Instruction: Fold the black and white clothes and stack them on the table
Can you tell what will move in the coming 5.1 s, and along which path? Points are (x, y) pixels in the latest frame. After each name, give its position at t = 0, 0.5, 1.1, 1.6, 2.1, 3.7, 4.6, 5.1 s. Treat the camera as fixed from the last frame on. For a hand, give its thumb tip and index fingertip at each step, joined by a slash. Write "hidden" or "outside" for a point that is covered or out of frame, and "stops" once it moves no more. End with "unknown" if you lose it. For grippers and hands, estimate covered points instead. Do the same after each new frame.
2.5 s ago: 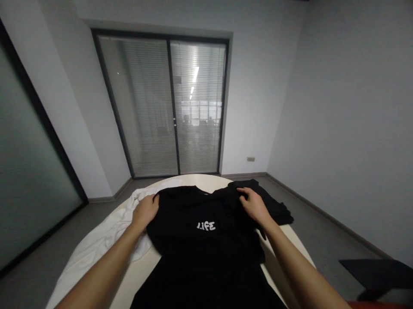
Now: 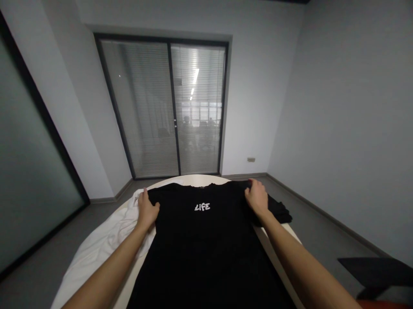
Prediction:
black T-shirt with LIFE print: (203, 243) (203, 245) (202, 244) (203, 246) (204, 249) (204, 249) (203, 256) (202, 253)
right hand: (249, 189)/(249, 182) (228, 222)/(232, 216) (223, 215)/(225, 209) (217, 237)/(213, 230) (209, 256)/(203, 236) (213, 230)/(210, 228) outside (233, 192)/(237, 187)

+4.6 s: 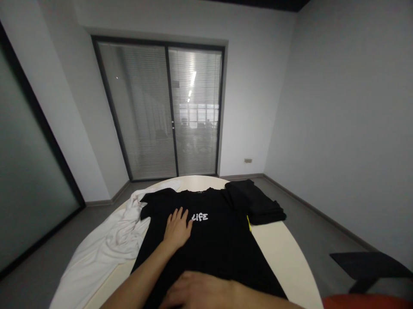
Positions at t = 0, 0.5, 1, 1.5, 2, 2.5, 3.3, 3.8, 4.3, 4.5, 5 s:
left hand: (190, 221)/(187, 211) (192, 222)/(190, 211) (192, 221)/(190, 211) (197, 224)/(195, 211) unknown
right hand: outside (229, 192)/(233, 187) (248, 188)/(249, 189) (244, 191)/(245, 178) (215, 201)/(216, 198) (231, 200)/(225, 200) (214, 203)/(218, 198) unknown

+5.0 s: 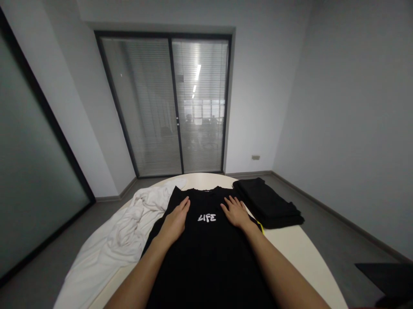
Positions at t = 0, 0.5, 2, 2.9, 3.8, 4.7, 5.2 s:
left hand: (178, 219)/(191, 200) (182, 221)/(191, 203) (183, 193)/(185, 188) (175, 198)/(177, 189) (163, 215)/(164, 217) (214, 235)/(209, 219) (214, 235)/(210, 220)
right hand: (222, 205)/(225, 198) (221, 205)/(225, 198) (219, 208)/(223, 199) (218, 206)/(223, 198) (217, 206)/(221, 198) (237, 207)/(236, 202) (237, 203)/(233, 194)

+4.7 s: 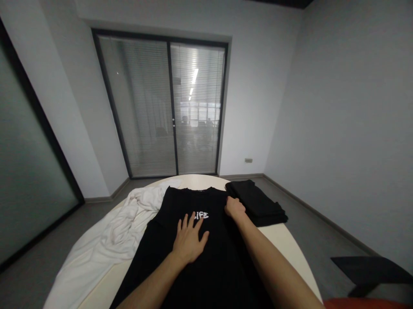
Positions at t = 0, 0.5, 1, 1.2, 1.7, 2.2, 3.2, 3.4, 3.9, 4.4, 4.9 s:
black T-shirt with LIFE print: (197, 252) (196, 251) (194, 250) (193, 250) (193, 250) (190, 250) (188, 254) (189, 252) (188, 243) stops
left hand: (206, 232)/(202, 218) (207, 231)/(203, 218) (203, 230)/(201, 218) (200, 229)/(200, 218) (200, 231)/(200, 218) (199, 232)/(199, 219) (200, 230)/(208, 224) (205, 231)/(208, 225) (202, 229)/(206, 226) (202, 229)/(206, 223) (196, 219)/(197, 214)
right hand: (228, 206)/(228, 202) (229, 203)/(225, 194) (214, 203)/(210, 194) (208, 208)/(204, 194) (208, 204)/(208, 204) (204, 235)/(216, 232) (212, 245)/(213, 248) (214, 214)/(213, 215) (217, 190)/(217, 189) (216, 182)/(214, 184) (209, 191)/(216, 194)

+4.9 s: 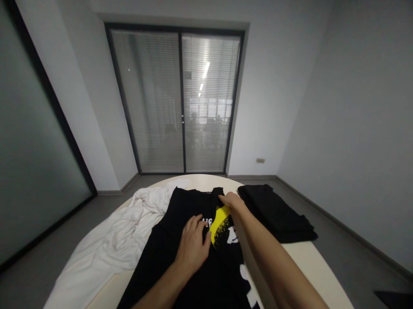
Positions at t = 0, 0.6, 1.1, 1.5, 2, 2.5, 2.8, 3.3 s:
black T-shirt with LIFE print: (194, 255) (196, 257) (200, 240) (200, 244) (200, 257) stops
left hand: (206, 231)/(207, 225) (174, 208)/(179, 204) (181, 203)/(184, 190) (184, 211)/(186, 203) (210, 263)/(213, 249) (210, 265)/(212, 245) (210, 267)/(217, 250) (211, 271)/(218, 263)
right hand: (219, 196)/(227, 199) (227, 204)/(222, 199) (225, 200)/(226, 187) (222, 208)/(224, 207) (239, 277)/(252, 275) outside/(219, 257) outside/(217, 300) outside/(216, 304)

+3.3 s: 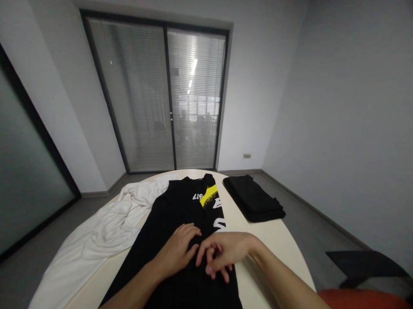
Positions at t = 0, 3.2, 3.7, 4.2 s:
black T-shirt with LIFE print: (185, 235) (192, 239) (194, 240) (196, 243)
right hand: (206, 276)/(197, 267) (211, 217)/(212, 205) (206, 222)/(210, 207) (204, 213)/(208, 203)

